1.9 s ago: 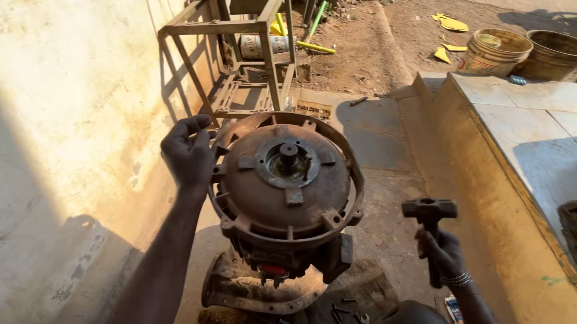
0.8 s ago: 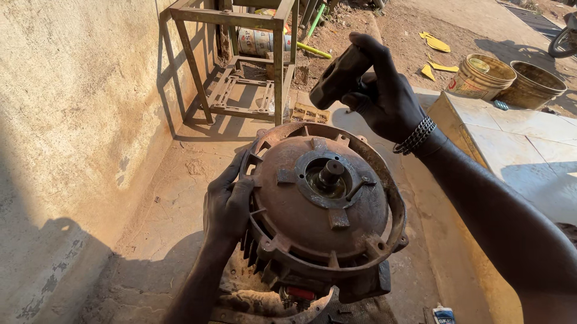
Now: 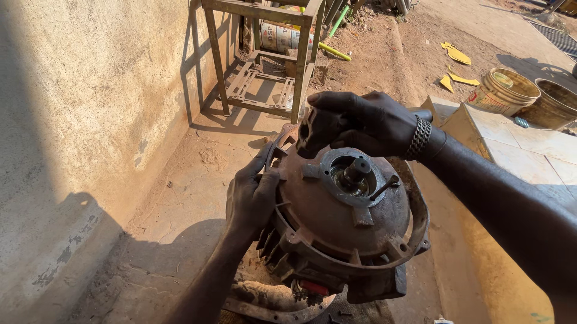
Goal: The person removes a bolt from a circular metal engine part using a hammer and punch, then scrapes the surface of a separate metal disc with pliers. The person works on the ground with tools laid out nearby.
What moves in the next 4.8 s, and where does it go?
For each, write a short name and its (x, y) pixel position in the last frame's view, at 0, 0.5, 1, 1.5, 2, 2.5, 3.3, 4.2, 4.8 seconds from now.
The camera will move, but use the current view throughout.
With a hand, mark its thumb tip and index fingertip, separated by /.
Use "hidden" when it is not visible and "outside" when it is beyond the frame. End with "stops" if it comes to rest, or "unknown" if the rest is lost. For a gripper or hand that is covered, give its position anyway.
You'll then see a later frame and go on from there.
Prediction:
small sledge hammer: (323, 128) (352, 112) (427, 135) (364, 112) (375, 92) (484, 124) (406, 273) (383, 259) (371, 282)
round rusty motor end cover: (348, 193) (345, 192) (341, 190) (344, 192) (344, 192) (345, 192) (337, 194) (324, 197) (323, 195)
left hand: (273, 170)/(270, 142) (275, 171)/(276, 144) (270, 169)/(274, 141) (272, 171)/(273, 144) (273, 171)/(267, 145) (273, 169)/(272, 143) (267, 170)/(266, 161) (252, 172)/(259, 172) (251, 172)/(259, 175)
right hand: (334, 144)/(316, 93) (362, 130)/(363, 72) (430, 155)/(443, 102) (369, 126)/(372, 76) (380, 113)/(394, 54) (475, 131)/(513, 92) (406, 241)/(403, 244) (383, 248)/(394, 247) (363, 274)/(358, 270)

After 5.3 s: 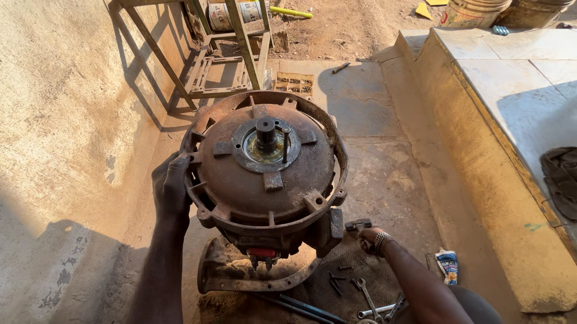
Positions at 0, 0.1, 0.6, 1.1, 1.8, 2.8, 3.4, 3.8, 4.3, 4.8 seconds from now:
small sledge hammer: (361, 230) (363, 215) (414, 247) (382, 269) (400, 253) (346, 276) stops
round rusty motor end cover: (264, 159) (265, 160) (261, 156) (264, 156) (264, 156) (271, 156) (272, 153) (269, 133) (269, 129) (274, 133)
left hand: (179, 156)/(198, 160) (181, 155)/(198, 162) (181, 155)/(198, 159) (182, 152)/(198, 156) (182, 150)/(199, 152) (188, 149)/(205, 154) (182, 139)/(199, 144) (172, 127)/(197, 126) (166, 126)/(189, 120) (178, 136)/(198, 132)
right hand: (351, 227)/(350, 228) (354, 213)/(353, 215) (404, 228)/(391, 209) (376, 244)/(368, 248) (399, 231)/(382, 226) (338, 127)/(325, 118) (342, 124)/(327, 114) (348, 108)/(330, 92) (353, 107)/(330, 80) (357, 111)/(334, 84)

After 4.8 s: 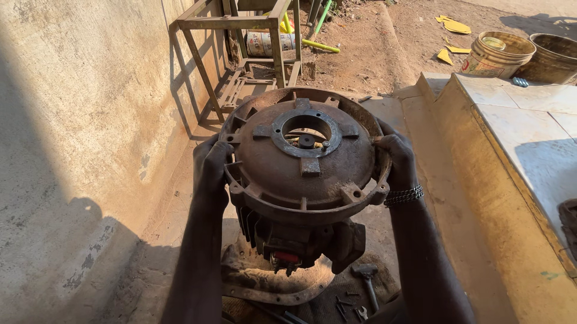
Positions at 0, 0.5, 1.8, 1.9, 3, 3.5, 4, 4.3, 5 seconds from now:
round rusty motor end cover: (307, 151) (307, 162) (311, 163) (316, 162) (331, 156) (333, 158) (334, 156) (332, 157) (294, 170)
long dark bolt: (328, 155) (328, 155) (328, 155) (328, 155) (353, 142) (357, 144) (357, 146) (353, 145) hidden
left hand: (226, 144)/(241, 142) (234, 150)/(245, 147) (242, 162)/(248, 146) (247, 160)/(253, 144) (266, 153)/(271, 138) (266, 154)/(272, 136) (265, 156)/(272, 138) (264, 155)/(272, 139) (221, 166)/(231, 161)
right hand: (383, 140)/(363, 115) (370, 158)/(354, 133) (370, 145)/(364, 131) (379, 130)/(379, 128) (361, 137)/(363, 135) (366, 143)/(369, 130) (369, 131)/(370, 134) (365, 128)/(364, 122) (385, 271)/(388, 272)

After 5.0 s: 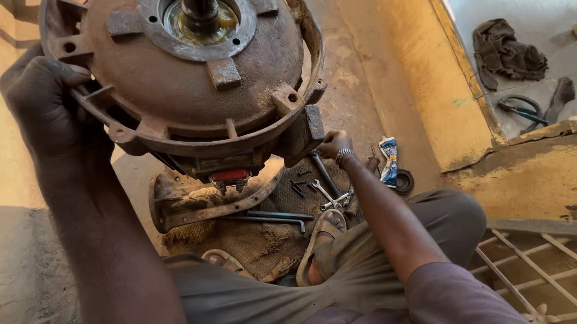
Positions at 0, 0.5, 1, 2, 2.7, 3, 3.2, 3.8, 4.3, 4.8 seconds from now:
small sledge hammer: (322, 169) (322, 169) (322, 169) (322, 169) (336, 160) (339, 158) (371, 186) (391, 216) stops
round rusty motor end cover: (189, 59) (211, 46) (206, 54) (382, 162) (331, 158) (325, 146) (327, 145) (326, 153) stops
open-ended steel spanner: (325, 193) (325, 193) (325, 193) (325, 193) (325, 193) (325, 193) (325, 193) (373, 170) (375, 172) (396, 154)
shiny steel spanner: (335, 202) (335, 202) (335, 202) (335, 202) (335, 202) (335, 202) (335, 202) (329, 202) (393, 195) (404, 193)
left hand: (71, 76)/(85, 65) (96, 75)/(106, 42) (72, 60)/(93, 46) (432, 151)/(421, 97) (342, 165)/(324, 136) (337, 147)/(318, 124) (337, 144)/(319, 122) (331, 137)/(316, 118) (328, 122)/(319, 114) (327, 126)/(318, 109)
right hand: (315, 142)/(318, 142) (326, 5)/(303, 12) outside/(269, 2) (424, 104)/(387, 94) (317, 176)/(326, 165) (336, 183)/(340, 179) (383, 211)/(386, 204) (336, 213)/(331, 199) (363, 195)/(357, 188) (284, 228)/(280, 211)

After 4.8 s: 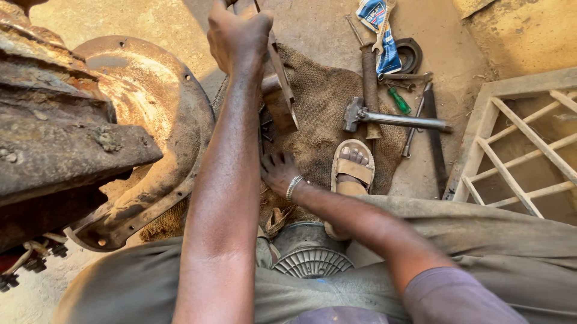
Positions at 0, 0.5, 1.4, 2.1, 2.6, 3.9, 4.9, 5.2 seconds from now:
round rusty motor end cover: (276, 72) (270, 66) (270, 66) (274, 72) (284, 75) (257, 75) stops
blue-green steel chisel: (271, 167) (271, 173) hidden (376, 130) (422, 76) (337, 95) (322, 101) (325, 95)
L-shaped steel bar: (269, 174) (270, 180) (461, 95) (392, 88) stops
left hand: (255, 25)/outside (257, 20)/outside (253, 25)/outside (251, 19)/outside (277, 12)/outside (241, 43)/(203, 33) (249, 23)/(208, 25) (247, 19)/(204, 25)
right hand: (270, 178)/(260, 159) (292, 179)/(291, 169) (487, 108)/(490, 101) (376, 125)/(348, 121) (404, 96)/(414, 87) (303, 86)/(306, 81) (305, 87)/(308, 90) (311, 84)/(309, 81)

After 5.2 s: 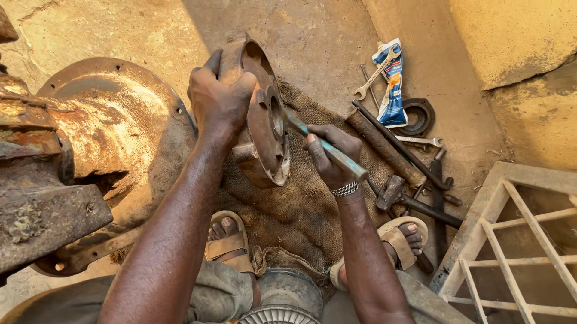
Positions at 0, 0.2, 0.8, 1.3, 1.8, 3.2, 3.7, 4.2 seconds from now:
round rusty motor end cover: (261, 112) (263, 113) (262, 112) (261, 111) (261, 111) (262, 110) (259, 104) (258, 100)
blue-green steel chisel: (325, 146) (328, 148) (317, 152) (315, 153) (308, 145) (306, 151) (297, 139) (301, 138)
left hand: (253, 61)/(213, 54) (257, 62)/(221, 57) (251, 70)/(217, 52) (251, 75)/(221, 53) (249, 73)/(222, 48) (251, 73)/(221, 49) (241, 50)/(226, 34) (241, 37)/(238, 38)
right hand: (313, 133)/(311, 128) (312, 137)/(310, 131) (306, 138)/(305, 137) (302, 140)/(305, 144) (300, 136)/(303, 142) (296, 141)/(301, 146) (290, 132)/(293, 134) (288, 130)/(292, 129)

